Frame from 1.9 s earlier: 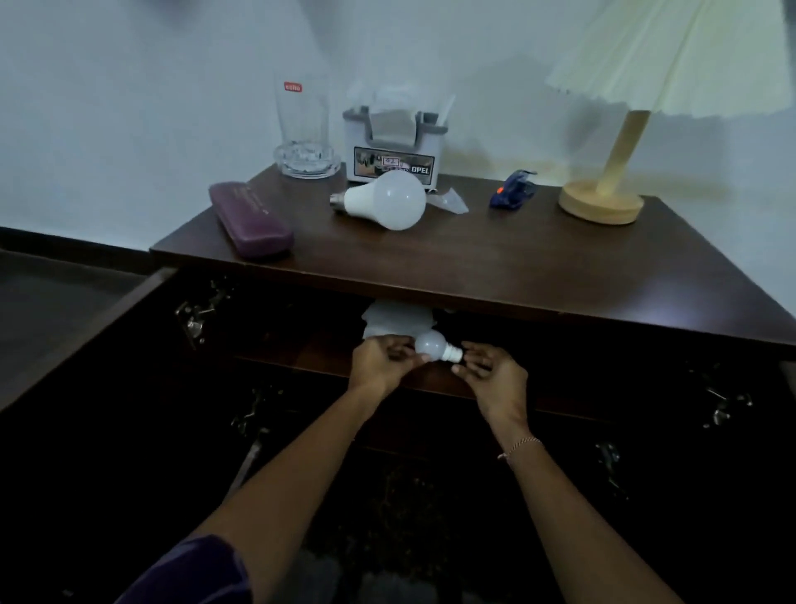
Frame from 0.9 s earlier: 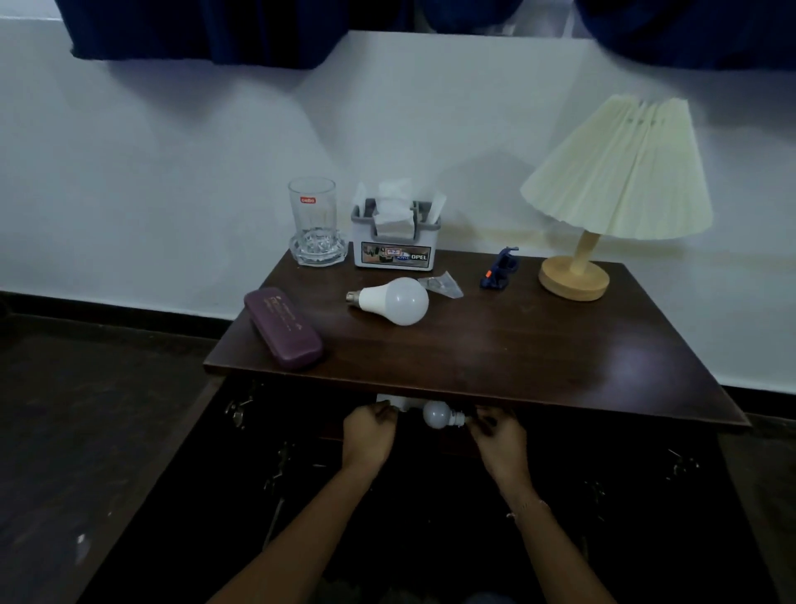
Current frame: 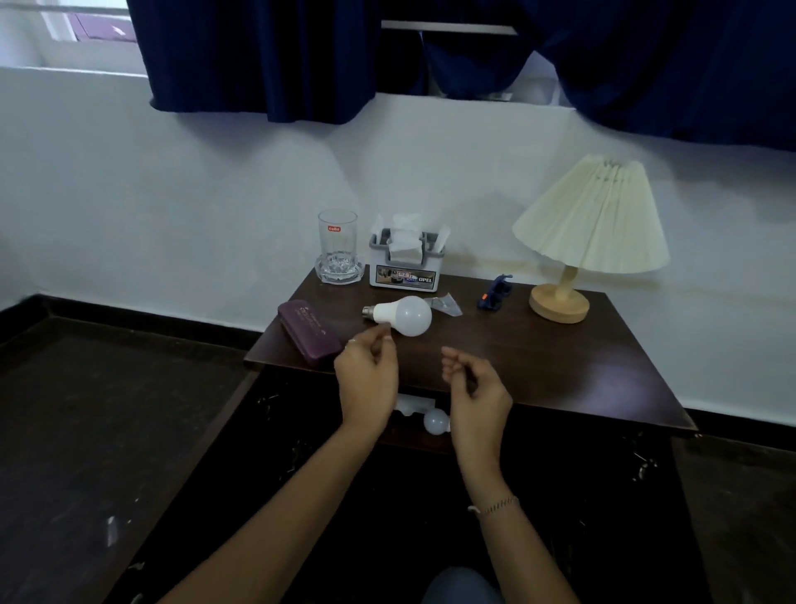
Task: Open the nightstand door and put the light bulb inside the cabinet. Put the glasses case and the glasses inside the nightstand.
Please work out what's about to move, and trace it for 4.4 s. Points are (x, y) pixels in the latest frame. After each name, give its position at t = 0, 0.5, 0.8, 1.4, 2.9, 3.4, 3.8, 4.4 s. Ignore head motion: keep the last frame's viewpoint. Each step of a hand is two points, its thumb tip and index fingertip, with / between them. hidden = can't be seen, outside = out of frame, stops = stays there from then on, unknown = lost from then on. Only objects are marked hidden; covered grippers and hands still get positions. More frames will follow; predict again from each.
large white light bulb: (402, 315) (405, 314) (411, 323) (509, 425) (534, 426) (515, 425) stops
left hand: (381, 336)/(384, 321) (375, 316)/(366, 309) (374, 318)/(378, 321) (438, 424)/(447, 401) (485, 427)/(484, 434) (475, 433)/(483, 436) (367, 345)/(370, 334) (350, 348)/(296, 323)
right hand: (457, 365)/(442, 347) (426, 332)/(430, 299) (434, 341)/(434, 310) (522, 439)/(540, 409) (534, 444)/(538, 423) (527, 458)/(550, 435) (454, 381)/(461, 363) (397, 365)/(390, 341)

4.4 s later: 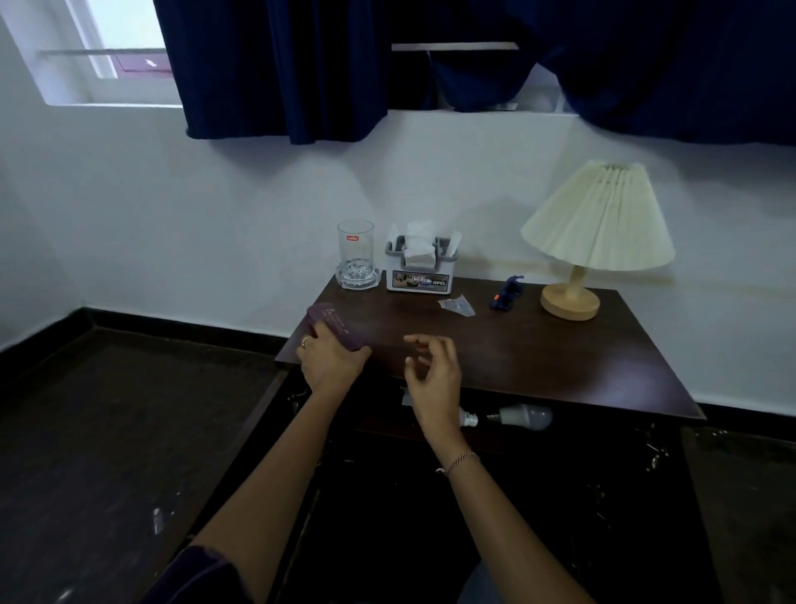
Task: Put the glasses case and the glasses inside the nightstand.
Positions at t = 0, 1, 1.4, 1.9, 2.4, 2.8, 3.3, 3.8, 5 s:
purple glasses case: (335, 330) (390, 329) (402, 324) (435, 343) (449, 346) (444, 342) (431, 347) (426, 342) (448, 335)
left hand: (369, 347)/(319, 325) (418, 354)/(377, 330) (415, 360)/(400, 335) (407, 346)/(394, 313) (448, 376)/(431, 330) (423, 355)/(417, 328) (429, 360)/(426, 328) (423, 354)/(419, 328) (424, 360)/(409, 311)
right hand: (412, 361)/(405, 339) (459, 328)/(446, 310) (410, 336)/(419, 320) (459, 358)/(454, 327) (453, 328)/(450, 323) (451, 369)/(452, 324) (451, 358)/(443, 326) (447, 348)/(443, 321) (488, 301)/(500, 292)

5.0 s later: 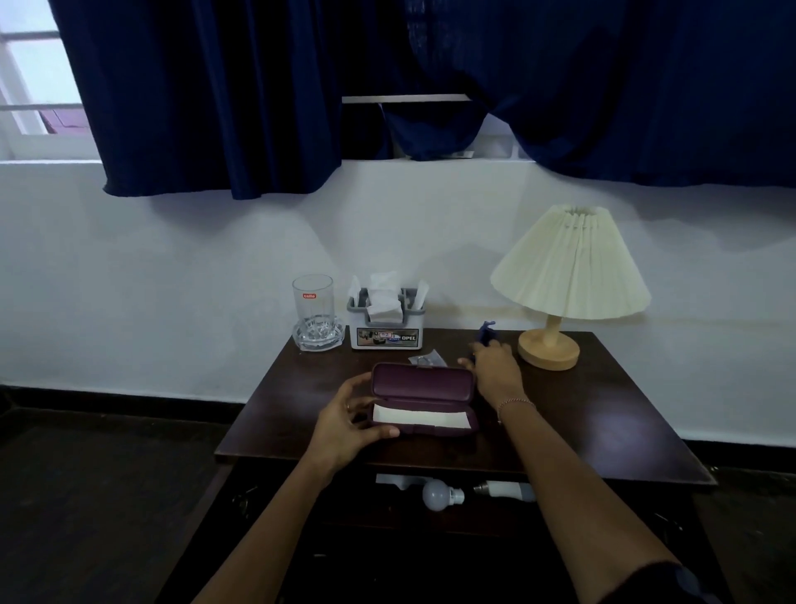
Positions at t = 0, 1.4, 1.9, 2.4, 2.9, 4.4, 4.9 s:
blue folded glasses: (485, 336) (424, 411) (414, 413) (422, 416) (421, 408) hidden hidden
left hand: (397, 437)/(376, 377) (396, 436)/(376, 377) (394, 434)/(373, 375) (395, 433)/(372, 375) (392, 424)/(374, 378) (385, 408)/(382, 381) (387, 408)/(383, 388)
right hand: (463, 356)/(475, 344) (459, 414)/(452, 398) (454, 420)/(445, 403) (440, 438)/(466, 352) (449, 430)/(462, 357) (457, 418)/(458, 385) (459, 416)/(458, 386)

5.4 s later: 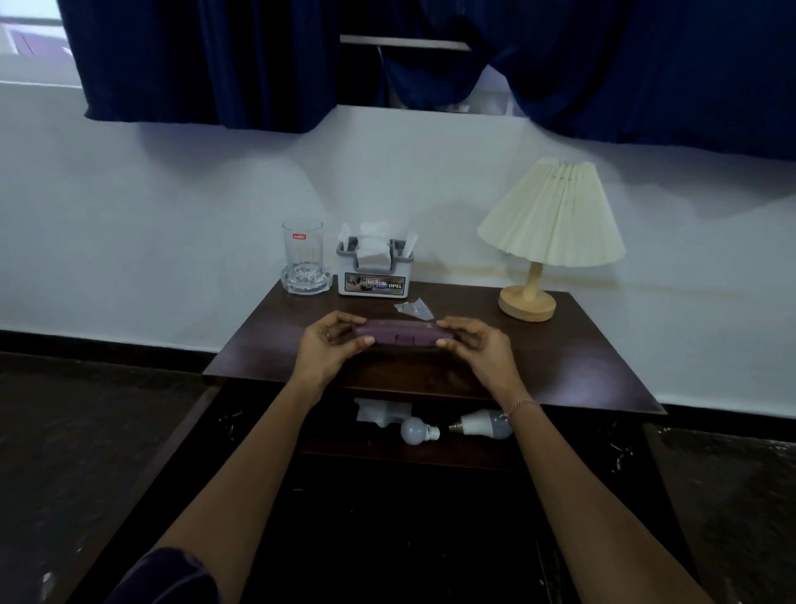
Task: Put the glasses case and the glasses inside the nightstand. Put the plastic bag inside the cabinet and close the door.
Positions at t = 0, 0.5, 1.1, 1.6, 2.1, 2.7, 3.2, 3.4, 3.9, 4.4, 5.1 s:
purple glasses case: (403, 334) (381, 358) (319, 438) (330, 439) (333, 427) (345, 424) (358, 420) stops
small clear plastic bag: (415, 309) (415, 309) (415, 309) (415, 309) (415, 309) (415, 309) (415, 309) (415, 309) (414, 305) (429, 319) (480, 397)
left hand: (374, 340)/(366, 323) (353, 374)/(337, 356) (279, 466)/(272, 439) (297, 458)/(298, 434) (292, 430)/(301, 412) (346, 434)/(352, 424) (389, 299)/(399, 300) (385, 290)/(382, 298) (392, 282)/(391, 293) (407, 298)/(408, 300) (458, 396)/(454, 388)
right hand: (439, 347)/(440, 324) (419, 369)/(419, 344) (358, 462)/(366, 440) (360, 452)/(363, 436) (360, 437)/(359, 424) (363, 417)/(359, 411) (461, 315)/(454, 293) (455, 320)/(456, 304) (440, 308)/(439, 299) (451, 320)/(454, 312) (504, 412)/(512, 396)

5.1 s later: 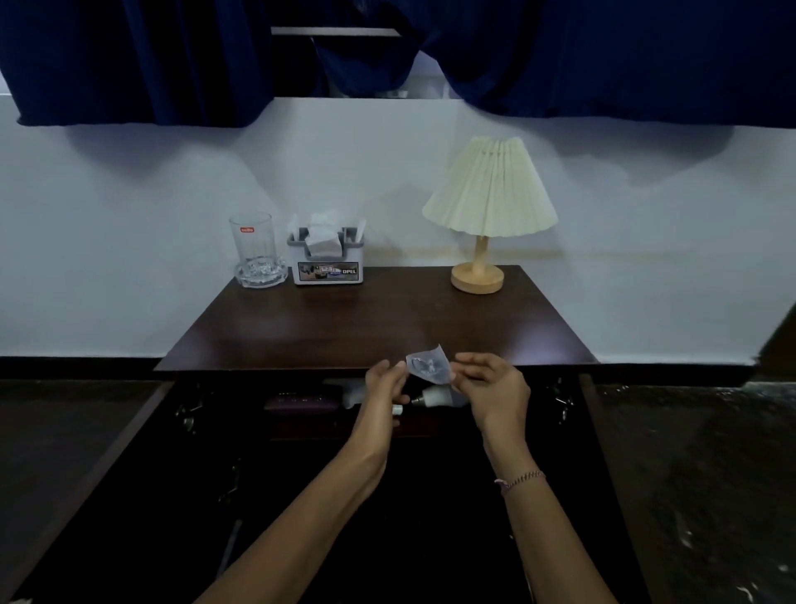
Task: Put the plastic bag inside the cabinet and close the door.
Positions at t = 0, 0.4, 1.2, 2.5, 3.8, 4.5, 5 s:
small clear plastic bag: (429, 365) (430, 417) (431, 417) (424, 410) stops
dark wooden cabinet door: (137, 504) (137, 504) (137, 504) (137, 504) (137, 504) (30, 564) (136, 529)
dark wooden cabinet door: (591, 498) (591, 498) (591, 498) (591, 498) (591, 498) (575, 523) (554, 510)
left hand: (400, 362)/(400, 357) (407, 418)/(401, 405) (421, 405)/(414, 400) (394, 394)/(400, 394) (152, 556)/(169, 459) outside/(8, 559) (209, 566)/(186, 585)
right hand: (449, 374)/(455, 359) (451, 431)/(455, 421) (447, 428)/(444, 421) (450, 430)/(445, 420) (597, 524)/(556, 448) (629, 585)/(631, 492) (542, 532)/(549, 564)

